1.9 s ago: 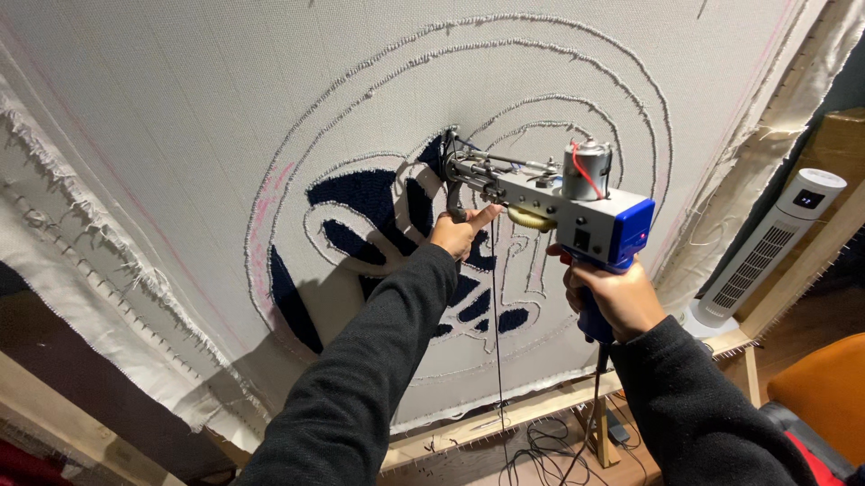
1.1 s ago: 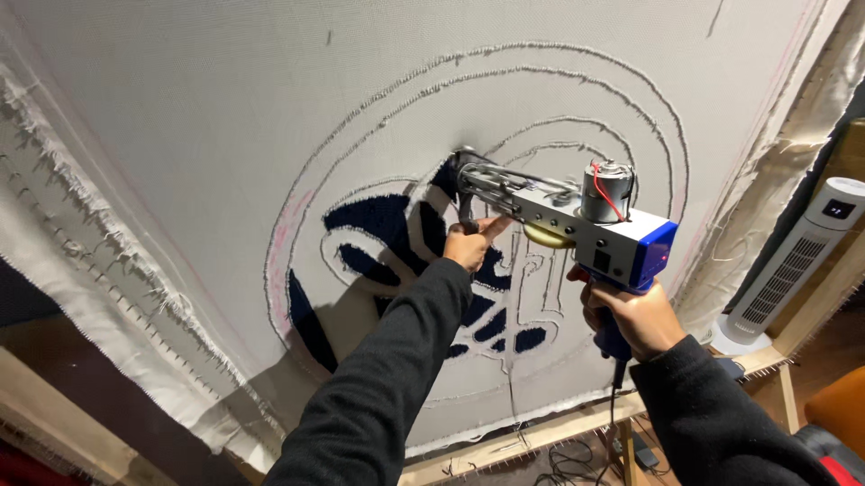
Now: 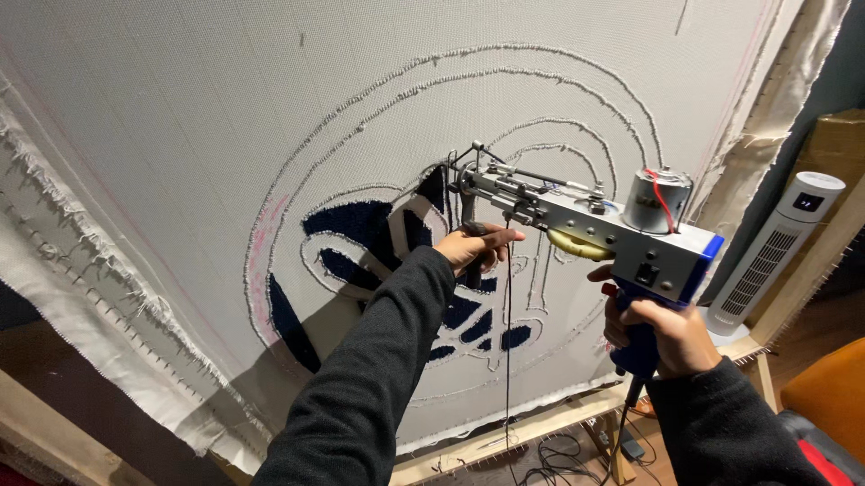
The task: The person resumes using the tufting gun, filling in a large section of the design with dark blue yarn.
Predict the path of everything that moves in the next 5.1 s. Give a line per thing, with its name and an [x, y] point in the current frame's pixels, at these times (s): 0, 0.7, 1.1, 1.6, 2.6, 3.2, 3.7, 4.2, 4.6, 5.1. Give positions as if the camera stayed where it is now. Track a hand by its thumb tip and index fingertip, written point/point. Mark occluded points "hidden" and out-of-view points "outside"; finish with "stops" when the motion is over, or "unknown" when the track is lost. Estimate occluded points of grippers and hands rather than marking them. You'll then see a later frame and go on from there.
silver and blue tufting gun: [615, 240] [619, 277] [601, 276] [595, 275] [556, 248] [557, 242] [559, 245] [600, 268] [621, 275] [614, 272]
dark blue yarn strand: [508, 337] [511, 388] [501, 390] [503, 388] [493, 346] [511, 342] [496, 345] [531, 356] [528, 368] [523, 374]
left hand: [515, 241]/[521, 244] [532, 294]/[526, 294] [523, 300]/[519, 298] [523, 298]/[519, 293] [503, 245]/[494, 244] [502, 240]/[501, 234] [497, 241]/[493, 237] [519, 271]/[519, 264] [529, 272]/[529, 264] [522, 286]/[520, 277]
right hand: [624, 324]/[592, 290] [626, 358]/[619, 350] [609, 359]/[609, 351] [600, 354]/[598, 344] [551, 307]/[558, 319] [552, 305]/[557, 316] [549, 309]/[557, 320] [609, 349]/[586, 316] [624, 362]/[600, 324] [619, 359]/[596, 319]

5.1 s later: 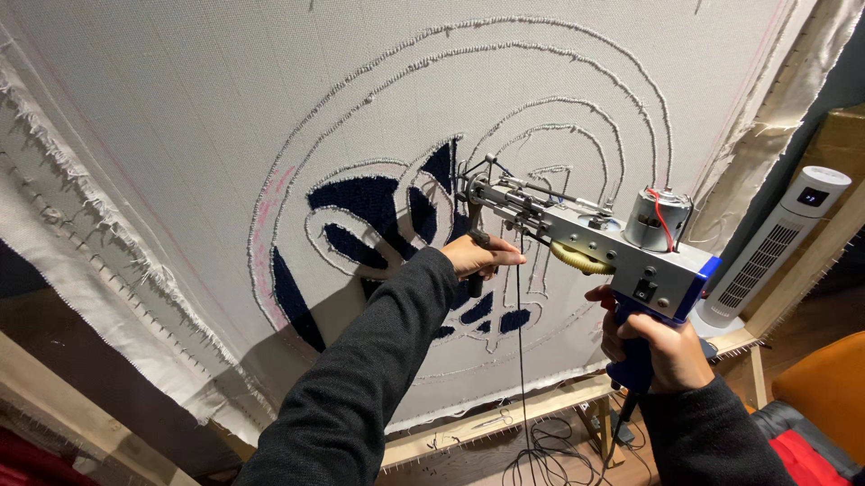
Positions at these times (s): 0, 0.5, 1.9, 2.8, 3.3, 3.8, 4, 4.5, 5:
silver and blue tufting gun: [618, 255] [600, 246] [549, 233] [621, 268] [595, 261] [570, 241] [547, 228] [555, 227] [564, 213]
dark blue yarn strand: [522, 354] [517, 349] [499, 326] [527, 349] [506, 347] [491, 339] [481, 334] [498, 325] [482, 315]
left hand: [525, 267]/[523, 259] [518, 269]/[516, 261] [489, 231]/[488, 231] [531, 260]/[535, 255] [517, 253]/[521, 253] [502, 237]/[508, 241] [493, 231]/[491, 231] [492, 224]/[494, 217] [497, 210]/[497, 204]
right hand: [619, 340]/[598, 300] [601, 332]/[581, 300] [541, 297]/[537, 291] [618, 350]/[590, 320] [596, 339]/[575, 305] [565, 311]/[549, 290] [541, 292]/[547, 303] [545, 297]/[542, 292] [556, 288]/[546, 268]

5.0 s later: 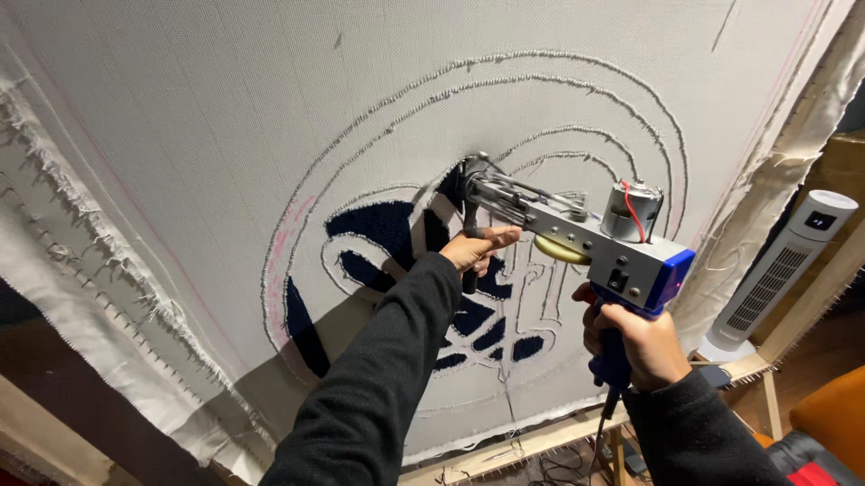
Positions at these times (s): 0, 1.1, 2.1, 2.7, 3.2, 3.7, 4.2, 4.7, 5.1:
silver and blue tufting gun: [595, 247] [656, 277] [642, 305] [625, 301] [574, 275] [582, 270] [587, 265] [595, 250] [624, 268]
dark blue yarn strand: [507, 351] [557, 359] [547, 399] [541, 398] [523, 379] [536, 382] [541, 365] [526, 354] [526, 362]
left hand: [522, 242]/[520, 234] [555, 263]/[549, 268] [554, 317]/[552, 314] [545, 318]/[547, 313] [528, 272]/[524, 265] [524, 271]/[521, 260] [523, 262]/[522, 250] [530, 247]/[523, 237] [538, 266]/[547, 258]
right hand: [592, 327]/[579, 305] [666, 362]/[630, 319] [655, 396]/[622, 359] [635, 388]/[607, 357] [576, 341]/[587, 358] [579, 344]/[587, 357] [582, 335]/[588, 347] [593, 321]/[599, 343] [630, 354]/[601, 316]

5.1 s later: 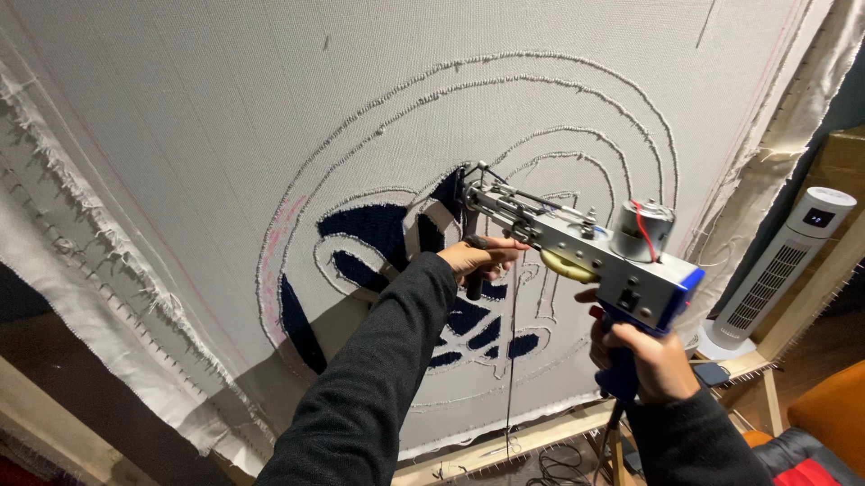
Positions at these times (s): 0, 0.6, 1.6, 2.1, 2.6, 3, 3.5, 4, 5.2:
silver and blue tufting gun: [603, 262] [663, 299] [706, 371] [710, 375] [701, 375] [701, 378] [690, 378] [702, 384] [735, 428]
dark blue yarn strand: [511, 354] [529, 376] [565, 395] [570, 407] [564, 404] [558, 403] [552, 402] [564, 412] [562, 483]
left hand: [521, 261]/[532, 254] [550, 286]/[556, 285] [473, 220]/[458, 210] [462, 203]/[458, 205] [473, 208]/[459, 201] [468, 193]/[465, 196] [475, 235]/[464, 242] [478, 242]/[477, 244] [586, 408]/[574, 412]
right hand: [605, 344]/[579, 308] [662, 388]/[627, 347] [700, 457]/[666, 405] [703, 473]/[685, 431] [693, 470]/[668, 433] [694, 477]/[671, 445] [684, 472]/[667, 452] [701, 481]/[668, 441] outside/[704, 485]

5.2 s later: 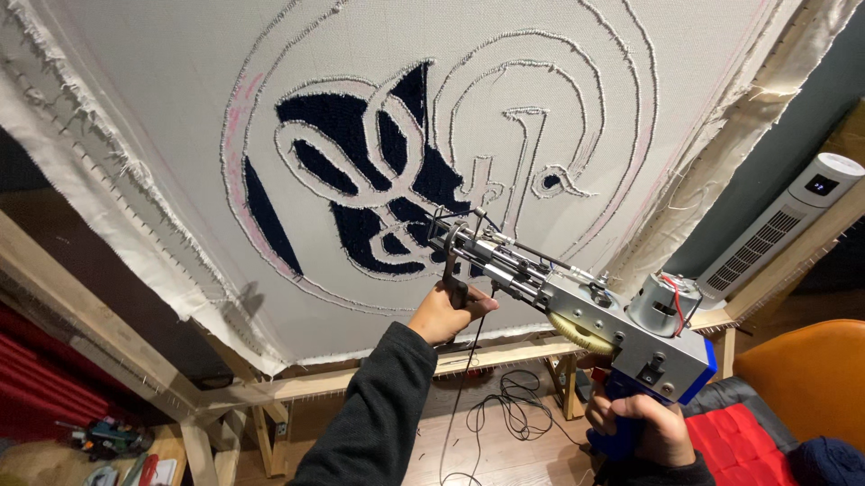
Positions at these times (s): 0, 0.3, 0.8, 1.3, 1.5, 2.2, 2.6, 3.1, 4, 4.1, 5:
silver and blue tufting gun: [622, 335] [590, 290] [559, 218] [542, 200] [534, 194] [534, 200] [529, 191] [494, 170] [495, 175] [496, 171] [499, 167]
dark blue yarn strand: [466, 367] [454, 327] [440, 286] [433, 264] [425, 260] [423, 266] [425, 264] [428, 259] [424, 268] [422, 270] [453, 261]
left hand: [499, 308]/[492, 314] [478, 270]/[473, 260] [458, 211]/[450, 216] [451, 191]/[444, 200] [450, 188]/[440, 198] [449, 193]/[440, 201] [449, 187]/[439, 195] [442, 168]/[438, 175] [446, 170]/[440, 168] [447, 172]/[441, 169] [451, 167]/[443, 159]
right hand: [618, 413]/[584, 379] [592, 368]/[585, 360] [548, 295]/[532, 262] [520, 271]/[510, 242] [510, 265]/[499, 235] [507, 267]/[499, 240] [503, 256]/[494, 234] [458, 222]/[461, 229] [470, 234]/[472, 239] [460, 228]/[462, 231] [460, 225]/[462, 233]

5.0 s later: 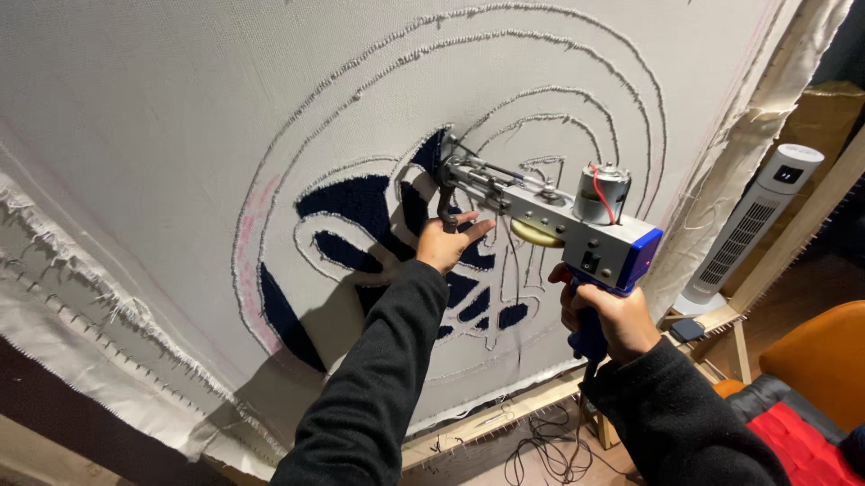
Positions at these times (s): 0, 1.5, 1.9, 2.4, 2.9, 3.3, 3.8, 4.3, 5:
silver and blue tufting gun: [568, 228] [689, 267] [672, 281] [638, 281] [619, 279] [592, 260] [548, 257] [567, 241] [563, 248]
dark blue yarn strand: [518, 331] [562, 358] [558, 370] [537, 381] [541, 377] [533, 363] [520, 348] [497, 337] [499, 337]
left hand: [497, 230]/[478, 219] [557, 268]/[560, 268] [552, 296]/[552, 297] [535, 306]/[528, 306] [531, 302]/[530, 298] [521, 272]/[515, 268] [501, 244]/[490, 251] [495, 244]/[484, 249] [493, 245]/[482, 249]
right hand: [556, 307]/[566, 319] [700, 363]/[654, 319] [684, 370]/[642, 329] [654, 366]/[618, 331] [634, 361]/[605, 331] [600, 342]/[595, 332] [564, 322]/[567, 317] [571, 312]/[553, 293] [562, 322]/[554, 309]

